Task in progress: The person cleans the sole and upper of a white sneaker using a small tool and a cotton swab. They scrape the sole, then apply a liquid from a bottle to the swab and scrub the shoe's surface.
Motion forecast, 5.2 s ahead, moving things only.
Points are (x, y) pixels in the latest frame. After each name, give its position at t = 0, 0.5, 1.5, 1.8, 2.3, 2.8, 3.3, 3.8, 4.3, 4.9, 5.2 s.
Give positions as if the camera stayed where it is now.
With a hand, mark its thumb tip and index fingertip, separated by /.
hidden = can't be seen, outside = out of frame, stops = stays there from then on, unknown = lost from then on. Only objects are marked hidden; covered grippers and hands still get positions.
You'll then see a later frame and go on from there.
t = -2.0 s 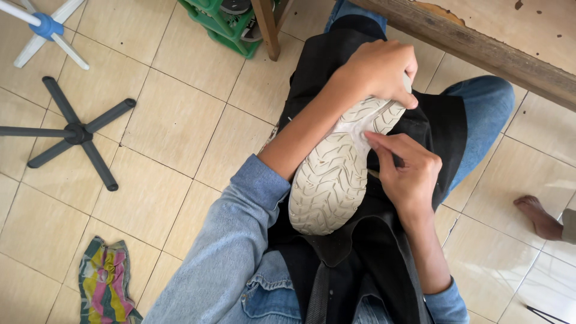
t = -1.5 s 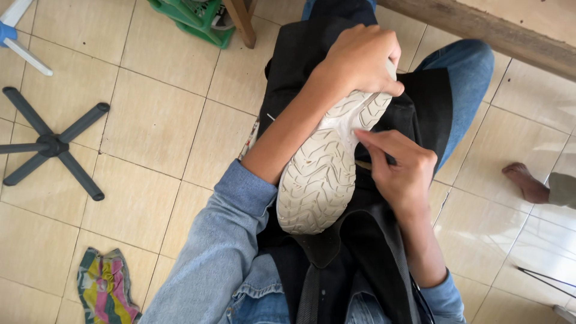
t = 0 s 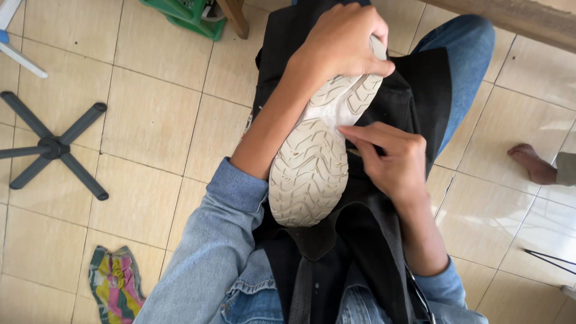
white sneaker with treaded sole: (324, 135) (326, 133) (324, 131) (324, 130) (323, 132) (323, 132) (326, 131) (334, 142) (334, 151) stops
small white cotton wad: hidden hidden (357, 111) (357, 113) (356, 118) (344, 143) (341, 140) hidden hidden hidden hidden
left hand: (391, 71)/(378, 57) (391, 67)/(379, 57) (392, 68)/(378, 56) (392, 67)/(376, 56) (391, 68)/(377, 57) (392, 70)/(378, 57) (394, 79)/(377, 61) (414, 84)/(400, 53) (422, 92)/(390, 58) (424, 94)/(393, 58) (418, 86)/(386, 58)
right hand: (355, 132)/(342, 129) (362, 121)/(353, 120) (368, 116)/(360, 109) (365, 114)/(360, 109) (371, 124)/(358, 116) (353, 143)/(345, 140) (353, 139)/(343, 139) (349, 139)/(338, 140) (353, 145)/(336, 154) (346, 150)/(338, 152) (360, 137)/(346, 138)

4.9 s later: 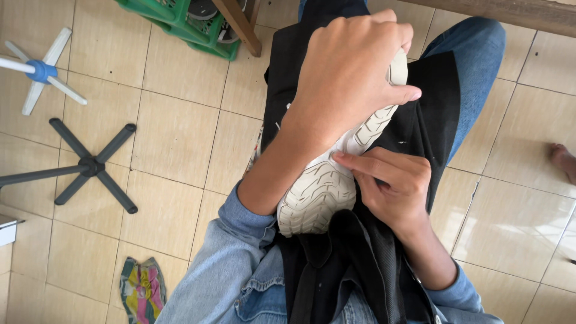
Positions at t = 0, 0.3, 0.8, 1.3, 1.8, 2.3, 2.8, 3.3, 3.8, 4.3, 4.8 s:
white sneaker with treaded sole: (337, 153) (335, 155) (336, 155) (341, 152) (346, 155) (344, 156) (345, 155) (343, 147) (309, 141) (316, 146) (314, 146)
left hand: (420, 97)/(384, 65) (414, 90)/(377, 65) (419, 92)/(387, 64) (425, 95)/(405, 60) (430, 101)/(415, 62) (417, 86)/(408, 56) (419, 91)/(409, 57) (418, 91)/(404, 64) (381, 73)/(351, 49) (379, 66)/(357, 66) (372, 65)/(352, 69)
right hand: (347, 154)/(338, 156) (361, 141)/(346, 143) (368, 133)/(355, 137) (361, 150)/(332, 159) (379, 137)/(352, 148) (364, 134)/(336, 147) (354, 138)/(333, 153) (354, 140)/(336, 152) (349, 153)/(323, 162) (342, 163)/(330, 164) (344, 156)/(319, 161)

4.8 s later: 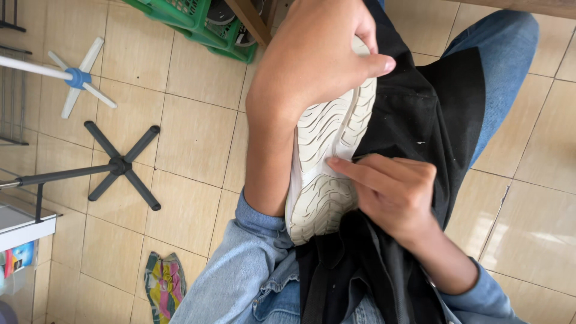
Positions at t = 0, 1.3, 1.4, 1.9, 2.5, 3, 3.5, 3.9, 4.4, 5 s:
white sneaker with treaded sole: (328, 146) (318, 149) (323, 149) (302, 150) (298, 160) (302, 165) (309, 186) (317, 211) (307, 216) (282, 241)
left hand: (389, 63)/(368, 68) (365, 57)/(342, 69) (372, 58)/(347, 68) (326, 39)/(310, 53) (311, 53)/(299, 67) (306, 58)/(296, 72) (317, 17)/(258, 115) (358, 44)/(298, 134) (322, 133)/(338, 83) (313, 77)/(305, 149)
right hand: (359, 157)/(333, 161) (360, 164)/(345, 169) (366, 156)/(344, 164) (349, 159)/(320, 160) (346, 167)/(319, 176) (340, 167)/(315, 155) (364, 137)/(327, 135) (380, 143)/(345, 143) (365, 152)/(343, 158) (363, 147)/(354, 139)

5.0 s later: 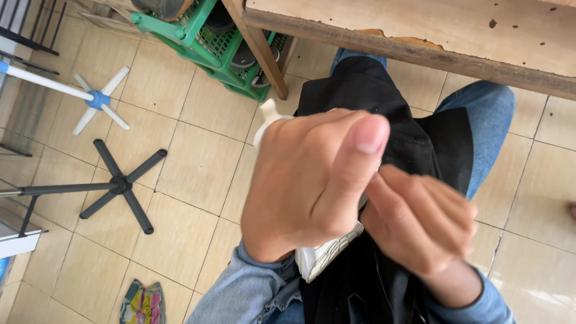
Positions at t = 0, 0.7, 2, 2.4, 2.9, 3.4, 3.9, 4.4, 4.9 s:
white sneaker with treaded sole: (320, 245) (367, 185) outside stops
small white cotton wad: hidden (511, 106) outside outside outside outside outside outside outside
left hand: (369, 126)/(339, 176) (469, 108)/(454, 126) outside outside outside outside outside outside outside
right hand: (377, 181)/(369, 174) (518, 111)/(511, 100) outside outside outside outside unknown

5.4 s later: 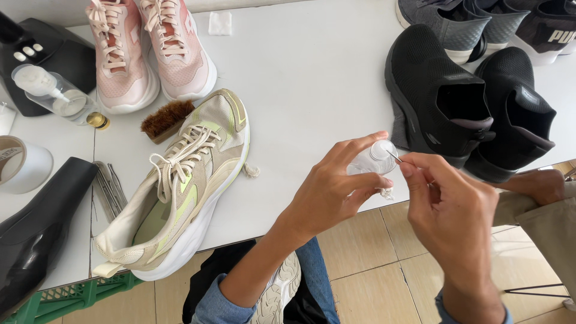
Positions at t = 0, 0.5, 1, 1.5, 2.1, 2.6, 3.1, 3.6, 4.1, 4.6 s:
small white cotton wad: (387, 192) (339, 153) (330, 159) (322, 160) (315, 168) (316, 166) (319, 165) (311, 161) (316, 168) (320, 172)
thin metal pick tool: (395, 157) (395, 184) (373, 189) (351, 193) (337, 205) (360, 209) (359, 209) (385, 189) (384, 202) (390, 193)
clear plastic flip-cap bottle: (371, 161) (367, 168) (381, 161) (373, 164) (396, 157) (364, 177) (366, 179) (376, 156) stops
left hand: (383, 182)/(387, 189) (345, 162)/(338, 155) (329, 159)/(335, 163) (325, 168)/(328, 161) (318, 176)/(323, 179) (319, 179)/(319, 171) (322, 179)/(321, 172) (312, 173)/(312, 169) (316, 173)/(319, 170) (318, 176)/(317, 169)
right hand: (410, 162)/(401, 165) (356, 190)/(384, 153) (354, 170)/(405, 126) (350, 157)/(334, 150) (356, 152)/(319, 158) (337, 170)/(338, 153) (328, 174)/(340, 154) (346, 165)/(393, 142) (354, 165)/(393, 145) (354, 168)/(392, 143)

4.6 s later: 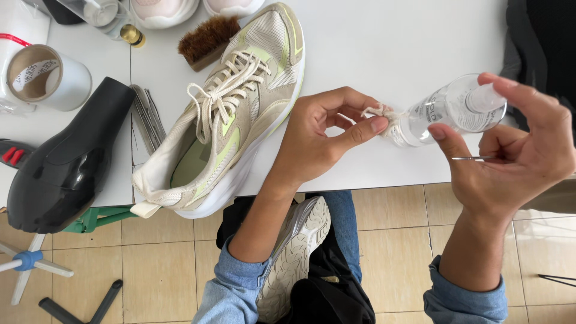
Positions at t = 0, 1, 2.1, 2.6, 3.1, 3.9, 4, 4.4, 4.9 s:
white sneaker with treaded sole: (290, 256) (290, 256) (290, 256) (290, 256) (290, 256) (292, 254) (290, 256) (279, 254) (273, 262)
small white cotton wad: (388, 120) (412, 160) (408, 178) (428, 207) (401, 205) (259, 288) (260, 293) (309, 278) (280, 300)
thin metal pick tool: (474, 158) hidden (410, 177) (423, 196) (435, 213) hidden hidden hidden hidden
clear plastic flip-cap bottle: (447, 111) (427, 114) (427, 114) (427, 114) (427, 114) hidden hidden hidden hidden
left hand: (384, 124)/(384, 115) (401, 166)/(420, 141) (386, 192)/(394, 182) (396, 222)/(380, 210) (369, 213)/(370, 211) (293, 203)/(286, 211) (300, 207)/(287, 210) (268, 219)/(241, 208) (260, 216)/(256, 189)
right hand: (431, 120)/(499, 91) (416, 157)/(427, 149) (434, 173)/(428, 182) (456, 203)/(447, 224) (415, 197)/(421, 206) (269, 281)/(263, 286) (270, 289)/(264, 293) (307, 280)/(306, 276) (280, 301)/(277, 294)

